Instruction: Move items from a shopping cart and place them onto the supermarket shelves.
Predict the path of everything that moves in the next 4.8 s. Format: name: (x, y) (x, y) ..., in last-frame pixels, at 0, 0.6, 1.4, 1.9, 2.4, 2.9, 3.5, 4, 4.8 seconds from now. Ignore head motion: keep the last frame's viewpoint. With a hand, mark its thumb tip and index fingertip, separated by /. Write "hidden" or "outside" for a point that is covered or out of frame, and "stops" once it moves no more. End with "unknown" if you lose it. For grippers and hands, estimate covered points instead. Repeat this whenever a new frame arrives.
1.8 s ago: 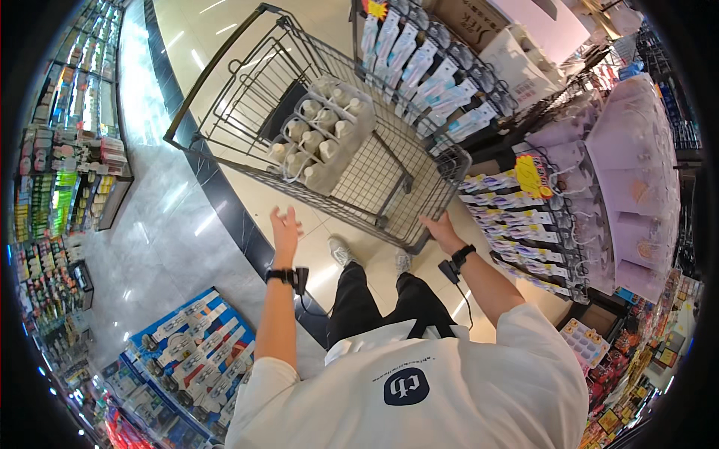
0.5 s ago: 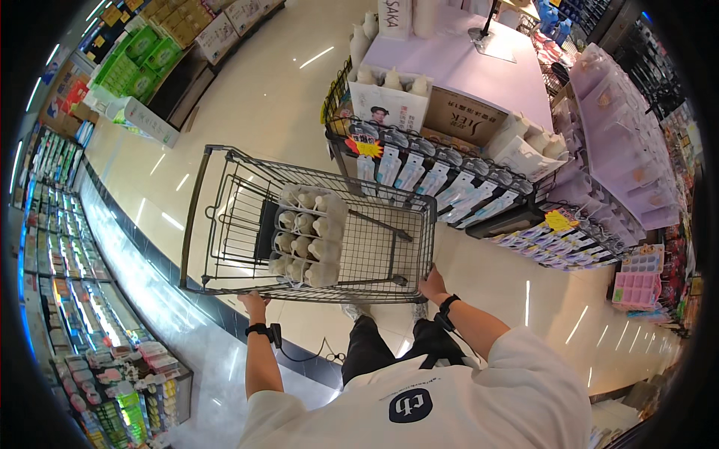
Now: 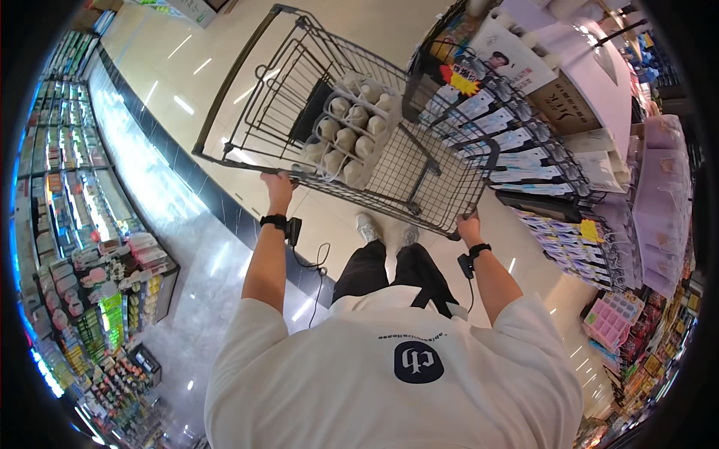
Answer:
white three-bottle shampoo gift bag: (346, 139) (346, 139) (346, 149) (365, 151) (483, 198) (587, 241) (617, 137) (588, 100) (562, 106)
left hand: (285, 172)/(273, 172) (288, 140)/(282, 147) (318, 136)/(314, 138) (326, 136)/(323, 136) (447, 160)/(430, 162) (580, 189)/(566, 194) (592, 56)/(580, 57) (556, 46)/(549, 48) (542, 68)/(532, 67)
right hand: (457, 215)/(472, 204) (430, 176)/(431, 173) (374, 161)/(377, 174) (410, 170)/(405, 186) (528, 230)/(519, 244) (619, 254)/(606, 265) (649, 163)/(642, 178) (620, 119)/(615, 131) (587, 138)/(588, 139)

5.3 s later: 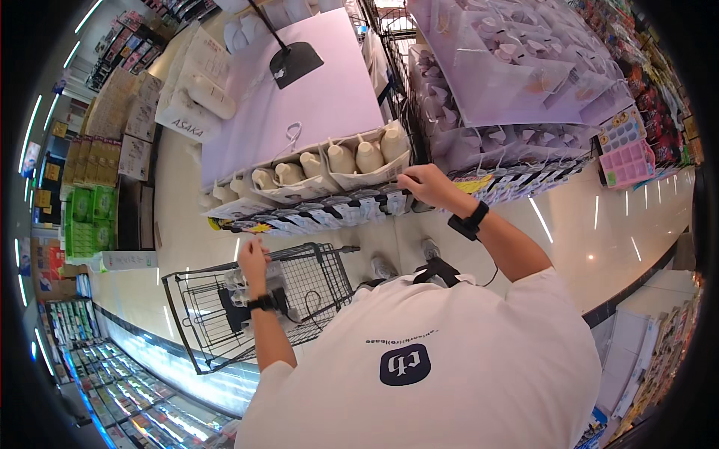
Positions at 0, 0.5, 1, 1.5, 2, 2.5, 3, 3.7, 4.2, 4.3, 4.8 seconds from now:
metal shopping cart: (275, 297) (275, 297) (275, 297) (261, 295) (253, 295) (228, 284) (209, 267) (192, 226) (192, 203) (191, 199) (195, 190)
left hand: (254, 239)/(261, 242) (302, 335)/(307, 334) (363, 410)/(367, 408) (270, 405)/(267, 403) (194, 355)/(180, 351) (171, 326)/(164, 320) (153, 287)/(147, 280) (138, 224)/(136, 216) (143, 188)/(142, 180) (143, 184)/(141, 176) (152, 171)/(152, 162)
right hand: (401, 179)/(404, 184) (396, 229)/(396, 228) (354, 291)/(364, 285) (343, 293)/(352, 295) (340, 302)/(345, 301) (304, 305)/(309, 306) (275, 303)/(281, 304) (237, 287)/(242, 289) (230, 268)/(234, 271) (227, 262)/(230, 266) (232, 259)/(236, 261)

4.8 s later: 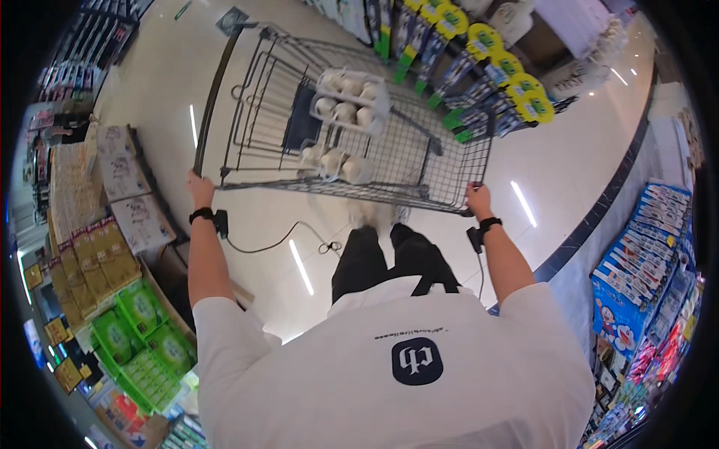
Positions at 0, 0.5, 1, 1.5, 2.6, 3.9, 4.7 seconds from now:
white three-bottle shampoo gift bag: (335, 165) (335, 165) (336, 170) (335, 175) (468, 90) (590, 15) outside
left hand: (204, 179)/(192, 168) (249, 150)/(249, 145) (295, 155)/(292, 159) (295, 159)/(294, 166) (426, 60)/(435, 50) (612, 1)/outside outside
right hand: (466, 186)/(468, 187) (425, 167)/(432, 159) (345, 169)/(357, 180) (361, 175)/(364, 183) (567, 137)/(577, 160) unknown

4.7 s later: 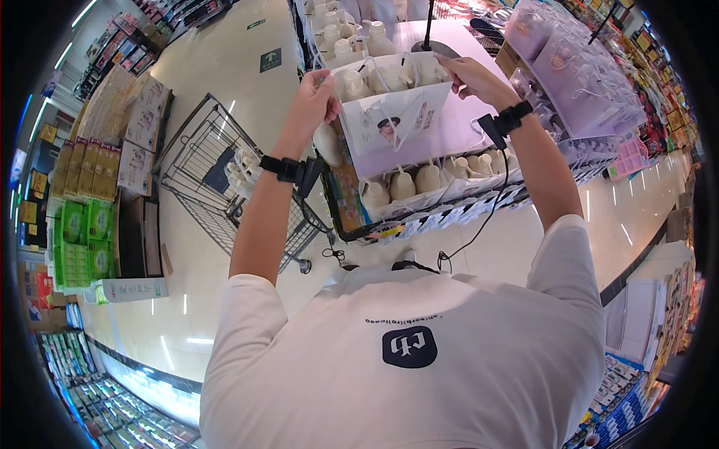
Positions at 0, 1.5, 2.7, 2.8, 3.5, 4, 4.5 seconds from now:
white three-bottle shampoo gift bag: (239, 180) (239, 180) (245, 182) (244, 184) (228, 211) (220, 204) (284, 176)
left hand: (332, 81)/(330, 78) (204, 240)/(208, 238) (235, 168)/(237, 167) (231, 171)/(233, 172) (199, 211)/(201, 218) (177, 211)/(178, 216) (199, 178)/(208, 187)
right hand: (441, 57)/(457, 80) (262, 218)/(265, 215) (252, 194)/(253, 203) (256, 196)/(257, 204) (251, 197)/(259, 203) (246, 167)/(260, 177) (333, 90)/(362, 105)

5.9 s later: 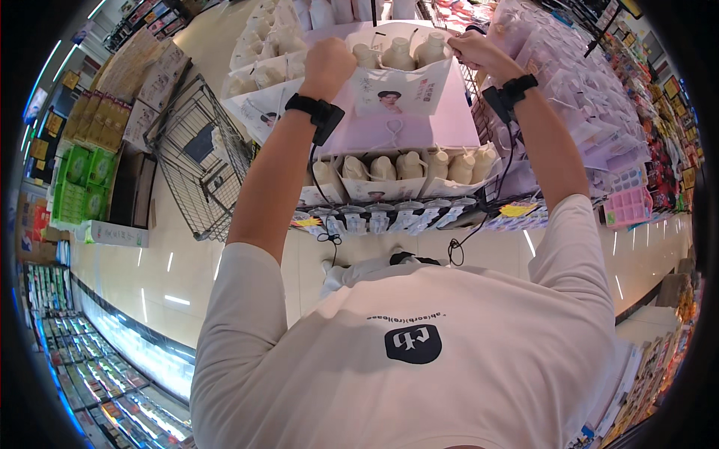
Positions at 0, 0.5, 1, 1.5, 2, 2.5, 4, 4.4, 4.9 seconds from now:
metal shopping cart: (204, 163) (204, 163) (204, 163) (204, 163) (204, 163) (204, 163) (206, 124) (216, 115) (214, 105)
white three-bottle shampoo gift bag: (399, 71) (390, 86) (385, 92) (385, 99) (385, 99) (385, 99) hidden hidden hidden
white three-bottle shampoo gift bag: (228, 144) (228, 144) (228, 144) (228, 144) (228, 144) (228, 144) (228, 144) (228, 144) (248, 103)
left hand: (346, 54)/(342, 56) (335, 62)/(333, 69) (322, 55)/(318, 57) (231, 155)/(229, 167) (224, 316)/(225, 321) (227, 317)/(231, 320) (215, 163)/(211, 161) (196, 131)/(197, 138) (229, 88)/(232, 88)
right hand: (449, 42)/(461, 55) (439, 53)/(452, 63) (432, 56)/(450, 71) (466, 81)/(466, 107) (287, 188)/(292, 193) (240, 227)/(247, 219) (254, 152)/(270, 152) (255, 149)/(271, 148) (242, 108)/(246, 114)

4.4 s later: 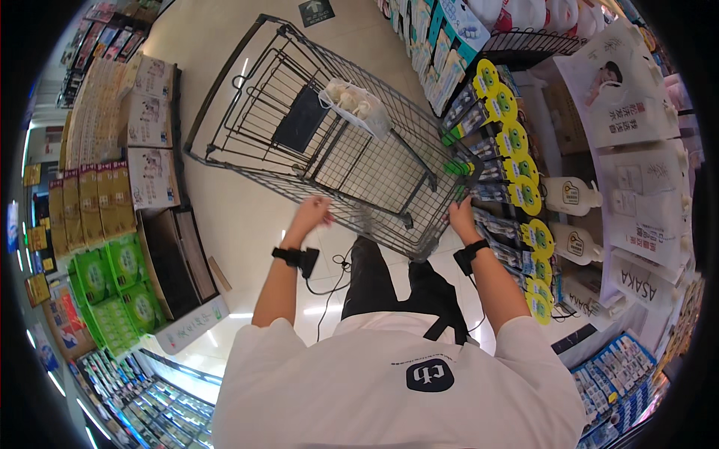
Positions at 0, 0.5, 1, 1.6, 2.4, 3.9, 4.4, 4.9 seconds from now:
white three-bottle shampoo gift bag: (357, 109) (368, 112) (359, 116) (350, 115) (387, 135) (582, 276) (567, 269) (565, 267)
left hand: (331, 198)/(330, 206) (326, 90)/(329, 88) (333, 89)/(330, 92) (326, 96)/(320, 100) (338, 111)/(329, 118) (611, 273)/(601, 260) (589, 268)/(581, 260) (592, 272)/(581, 262)
right hand: (451, 202)/(464, 194) (410, 139)/(414, 145) (378, 118)/(381, 127) (376, 130)/(376, 136) (443, 203)/(443, 209) (595, 348)/(584, 349) (578, 333)/(570, 335) (580, 321)/(569, 324)

